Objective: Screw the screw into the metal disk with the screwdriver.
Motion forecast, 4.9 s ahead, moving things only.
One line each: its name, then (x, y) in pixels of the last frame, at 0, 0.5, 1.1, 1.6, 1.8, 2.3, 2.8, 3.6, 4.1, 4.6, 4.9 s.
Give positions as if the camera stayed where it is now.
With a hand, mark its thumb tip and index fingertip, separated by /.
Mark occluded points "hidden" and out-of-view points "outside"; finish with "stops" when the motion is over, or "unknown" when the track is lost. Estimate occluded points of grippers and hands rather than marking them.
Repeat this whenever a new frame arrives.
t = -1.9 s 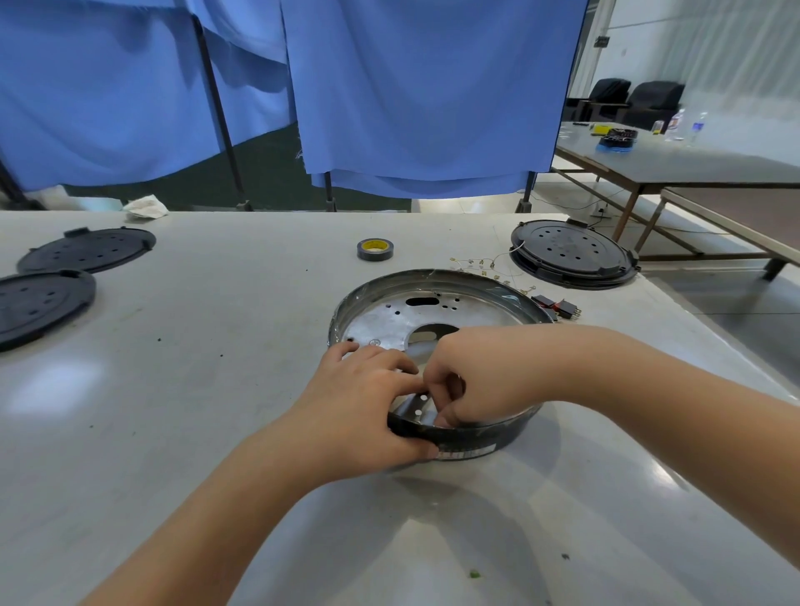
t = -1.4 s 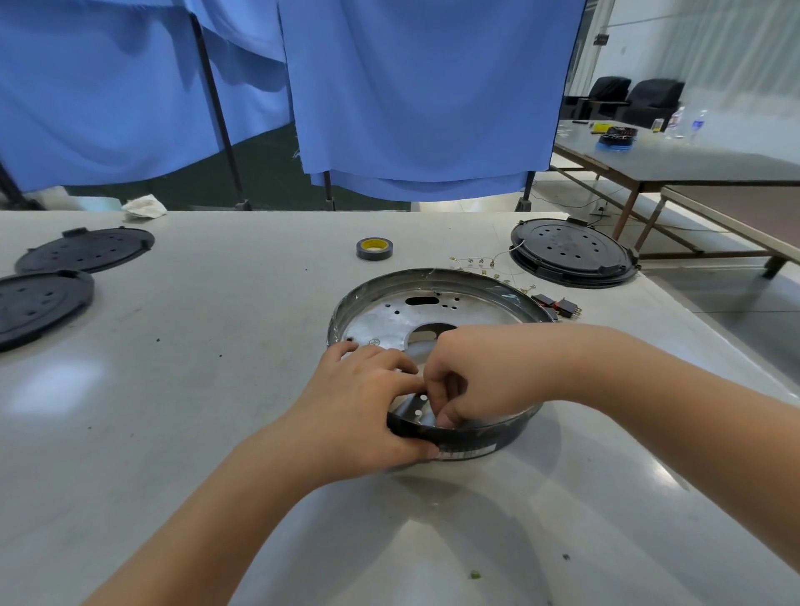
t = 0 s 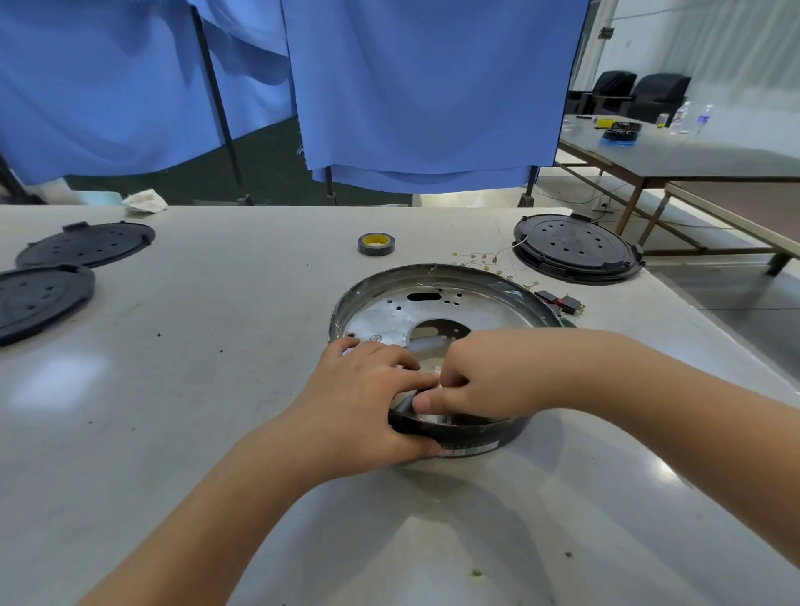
left hand: (448, 443)/(452, 376) (448, 445)/(449, 383) (449, 445)/(445, 393) (450, 445)/(446, 387) (453, 445)/(449, 384) (450, 444)/(444, 388) (452, 444)/(450, 381) (452, 445)/(445, 386) (451, 442)/(450, 378) (450, 445)/(447, 378) (449, 442)/(447, 370)
right hand: (407, 401)/(470, 410) (433, 415)/(441, 414) (434, 416)/(437, 418) (432, 414)/(448, 416) (434, 416)/(441, 419) (428, 411)/(457, 409) (432, 410)/(449, 411) (438, 414)/(435, 409) (439, 415)/(438, 423) (436, 420)/(447, 408) (433, 424)/(453, 402)

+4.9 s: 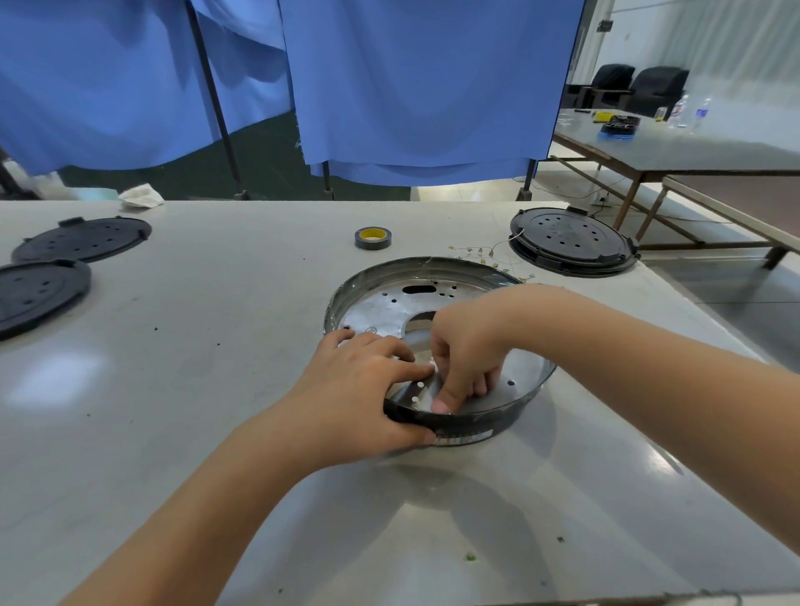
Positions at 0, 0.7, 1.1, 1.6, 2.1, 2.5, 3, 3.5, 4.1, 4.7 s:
green and yellow screwdriver: (599, 376) (599, 376) (609, 371) (596, 237) (458, 261) (458, 272) (445, 261) (454, 248) (463, 241) (457, 248)
silver screw: hidden (441, 411) (443, 410) (444, 411) (442, 413) (444, 415) (442, 394) (445, 387) (448, 390) (446, 398)
left hand: (444, 431)/(442, 361) (467, 369)/(434, 384) (447, 406)/(429, 371) (448, 403)/(429, 370) (445, 402)/(429, 369) (445, 402)/(430, 367) (444, 385)/(442, 360) (468, 381)/(466, 372) (463, 380)/(481, 365) (455, 372)/(482, 362)
right hand: (428, 414)/(448, 393) (562, 286)/(570, 292) (546, 350)/(572, 331) (554, 185)/(561, 195) (464, 216)/(449, 209) (466, 224)/(443, 214) (435, 256)/(434, 196) (410, 226)/(429, 187) (448, 238)/(460, 179) (490, 221)/(441, 151)

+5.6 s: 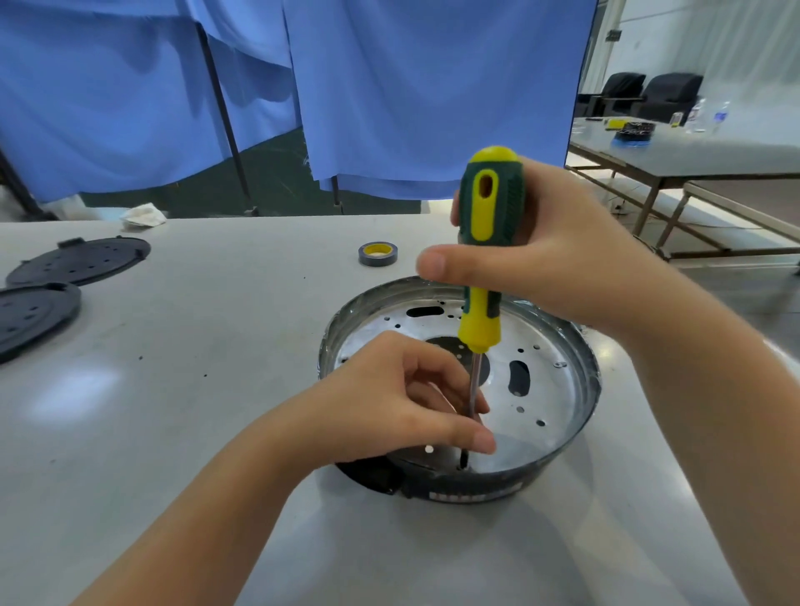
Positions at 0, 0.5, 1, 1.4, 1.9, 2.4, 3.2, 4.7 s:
green and yellow screwdriver: (481, 316) (471, 317) (466, 317) (479, 320) (482, 318) (465, 316) (468, 319) (483, 333)
left hand: (499, 445)/(495, 421) (478, 425)/(516, 393) (473, 418)/(510, 393) (492, 436)/(482, 416) (482, 431)/(505, 398) (470, 410)/(493, 395) (481, 415)/(500, 405) (491, 436)/(484, 421)
right hand: (414, 269)/(456, 228) (480, 303)/(425, 241) (483, 313)/(417, 246) (430, 344)/(455, 281) (473, 334)/(465, 283) (489, 296)/(424, 237) (485, 304)/(423, 251) (498, 367)/(467, 309)

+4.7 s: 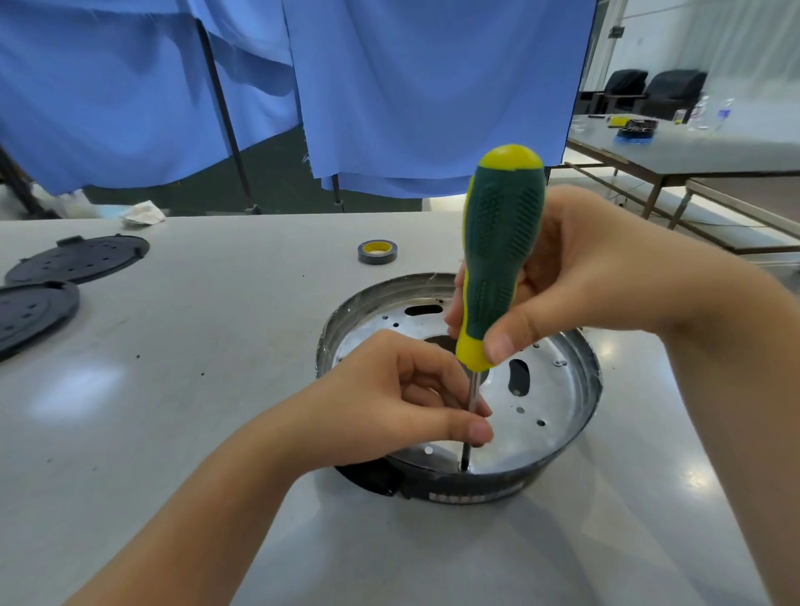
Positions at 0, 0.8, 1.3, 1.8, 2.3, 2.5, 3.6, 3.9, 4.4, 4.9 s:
round metal disk with black rim: (459, 380) (459, 380) (459, 380) (456, 383) (391, 376) (390, 376) (475, 392) (507, 408) stops
green and yellow screwdriver: (479, 331) (470, 317) (520, 220) (589, 276) (565, 306) (560, 311) (519, 269) (460, 324) (439, 343) (430, 360)
silver screw: (464, 471) (464, 471) (584, 486) stops
silver screw: hidden hidden hidden hidden hidden hidden (484, 324) (422, 387) (393, 399) (387, 408)
left hand: (488, 436)/(481, 421) (480, 413)/(499, 405) (467, 361)/(478, 342) (338, 346)/(367, 290) (282, 335)/(319, 294) (282, 333)/(317, 295) (345, 326)/(358, 301) (372, 348)/(392, 331) (376, 343)/(392, 333) (380, 343)/(395, 333)
right hand: (494, 366)/(463, 308) (477, 336)/(450, 270) (492, 193)/(485, 193) (535, 293)/(562, 299) (540, 328)/(544, 321) (531, 343)/(534, 331) (463, 296)/(471, 297) (414, 359)/(413, 353) (392, 375)/(399, 371) (386, 396)/(397, 388)

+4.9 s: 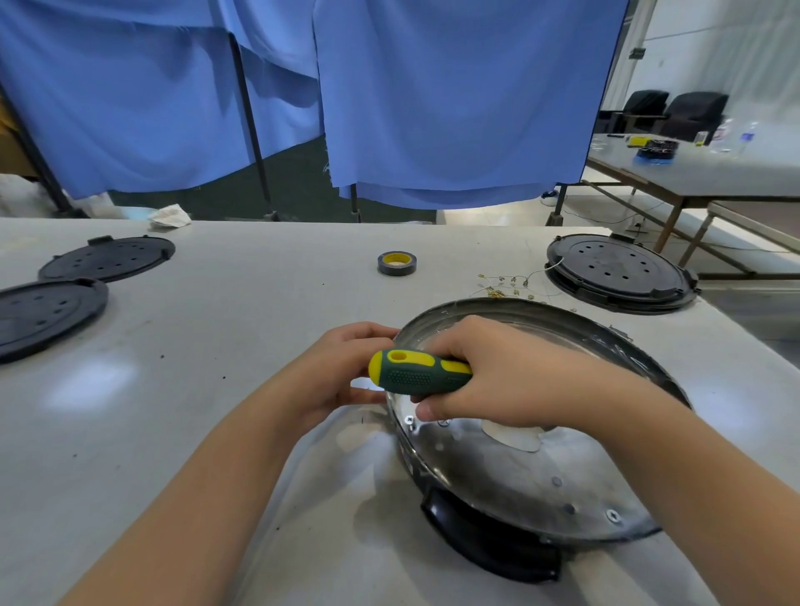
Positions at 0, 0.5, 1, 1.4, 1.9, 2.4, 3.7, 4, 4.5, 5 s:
green and yellow screwdriver: (456, 376) (472, 339) (473, 330) (470, 334) (474, 331) (487, 314) (482, 332) (482, 345) (481, 356) (543, 279)
left hand: (403, 356)/(417, 347) (410, 416)/(447, 361) (413, 425)/(450, 368) (413, 418)/(452, 364) (422, 418)/(418, 331) (423, 404)/(410, 398) (435, 414)/(412, 398) (427, 416)/(413, 398) (437, 398)/(423, 382) (425, 415)/(429, 327)
right hand: (410, 411)/(423, 403) (414, 360)/(440, 359) (413, 348)/(442, 351) (413, 357)/(444, 358) (414, 352)/(443, 356) (436, 327)/(456, 336) (428, 353)/(449, 348) (440, 402)/(469, 350) (433, 388)/(462, 354) (496, 199)/(501, 230)

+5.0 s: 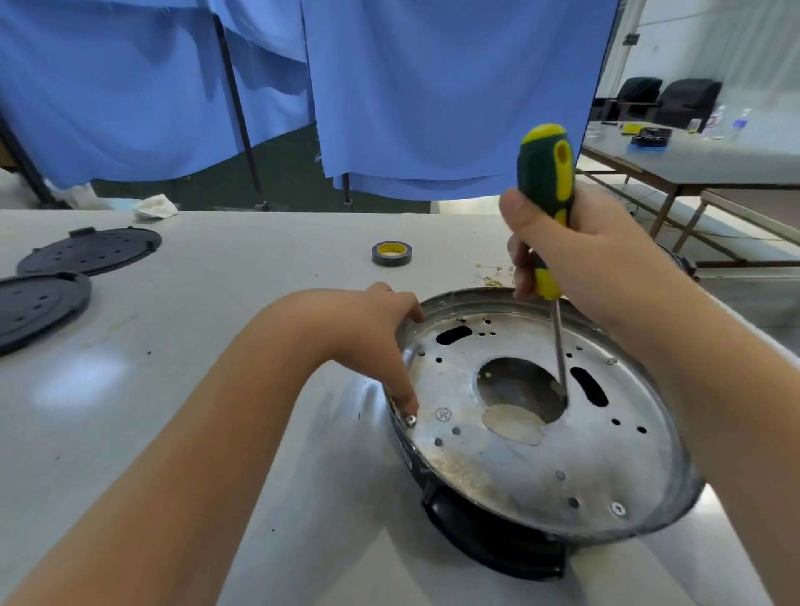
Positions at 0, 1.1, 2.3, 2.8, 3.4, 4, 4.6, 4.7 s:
green and yellow screwdriver: (548, 269) (456, 272) (422, 285) (433, 272) (430, 278) stops
left hand: (424, 411)/(427, 319) (417, 387)/(428, 297) (418, 365)/(421, 319) (499, 191)/(451, 162) (481, 186)/(467, 148) (438, 193)/(444, 139) (466, 201)/(455, 128) (438, 201)/(458, 121)
right hand: (499, 183)/(503, 217) (431, 196)/(439, 213) (370, 303)/(396, 246) (350, 282)/(408, 258) (401, 306)/(406, 273) (381, 267)/(403, 264) (374, 275)/(400, 226) (399, 268)/(395, 231)

